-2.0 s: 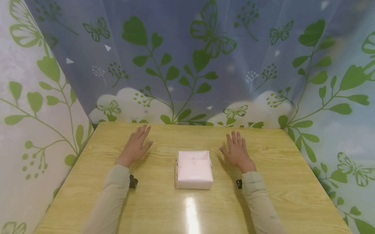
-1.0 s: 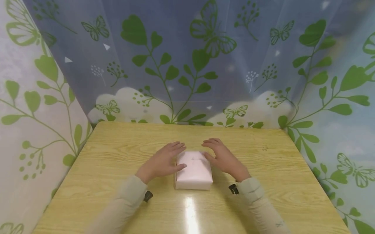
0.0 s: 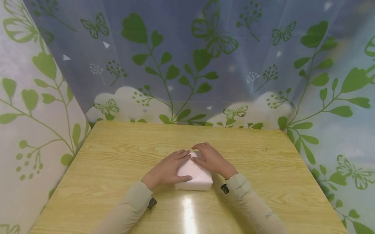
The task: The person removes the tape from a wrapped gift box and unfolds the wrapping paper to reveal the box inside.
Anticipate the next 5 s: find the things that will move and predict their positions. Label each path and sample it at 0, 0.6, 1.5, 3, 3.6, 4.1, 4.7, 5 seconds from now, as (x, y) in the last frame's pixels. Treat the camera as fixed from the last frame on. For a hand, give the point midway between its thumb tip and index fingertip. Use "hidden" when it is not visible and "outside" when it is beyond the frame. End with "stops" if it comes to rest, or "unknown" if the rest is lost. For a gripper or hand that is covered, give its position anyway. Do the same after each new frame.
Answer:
right hand: (192, 151) (192, 156) (192, 157) (194, 161) (194, 163) (193, 162) (198, 157) (200, 157)

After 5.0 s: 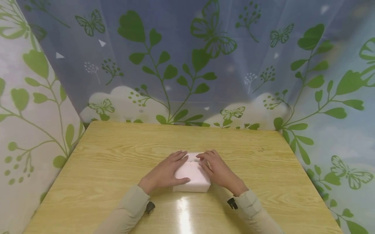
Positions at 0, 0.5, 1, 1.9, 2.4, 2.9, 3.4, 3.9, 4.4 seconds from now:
left hand: (189, 165) (190, 165) (197, 169) (202, 172) stops
right hand: (197, 158) (201, 160) (204, 161) (207, 168) (206, 169) (207, 168) (207, 168) (209, 168) (211, 168)

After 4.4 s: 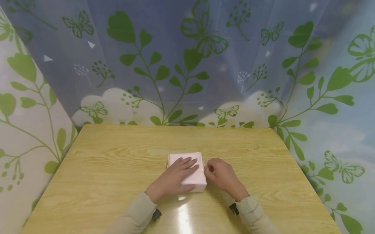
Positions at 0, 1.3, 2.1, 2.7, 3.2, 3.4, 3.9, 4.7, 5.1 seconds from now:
left hand: (197, 173) (197, 172) (198, 180) (189, 185) (187, 186) (187, 186) (186, 184) (184, 178) (181, 177)
right hand: (207, 168) (210, 168) (199, 153) (194, 154) (195, 156) (196, 156) (197, 160) (201, 176) (202, 181)

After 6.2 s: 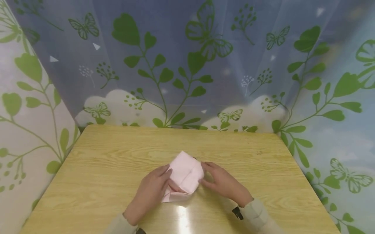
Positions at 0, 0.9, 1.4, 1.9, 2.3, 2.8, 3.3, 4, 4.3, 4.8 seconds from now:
left hand: (172, 173) (184, 172) (190, 175) stops
right hand: (199, 168) (201, 185) (203, 178) (200, 173) (204, 173) (205, 173) (204, 172) (197, 170) stops

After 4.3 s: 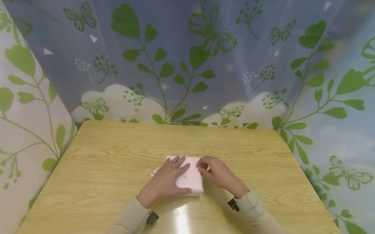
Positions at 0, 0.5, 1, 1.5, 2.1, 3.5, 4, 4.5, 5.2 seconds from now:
right hand: (198, 166) (198, 167) (197, 163) (198, 166) (201, 167) (208, 166) (208, 168) (199, 183) (200, 184)

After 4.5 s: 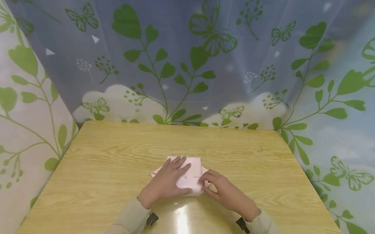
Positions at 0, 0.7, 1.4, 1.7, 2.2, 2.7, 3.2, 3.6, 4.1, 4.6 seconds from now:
right hand: (200, 183) (201, 184) (203, 178) (203, 178) (200, 176) (196, 178) (196, 181) (196, 184) (194, 185) (193, 187)

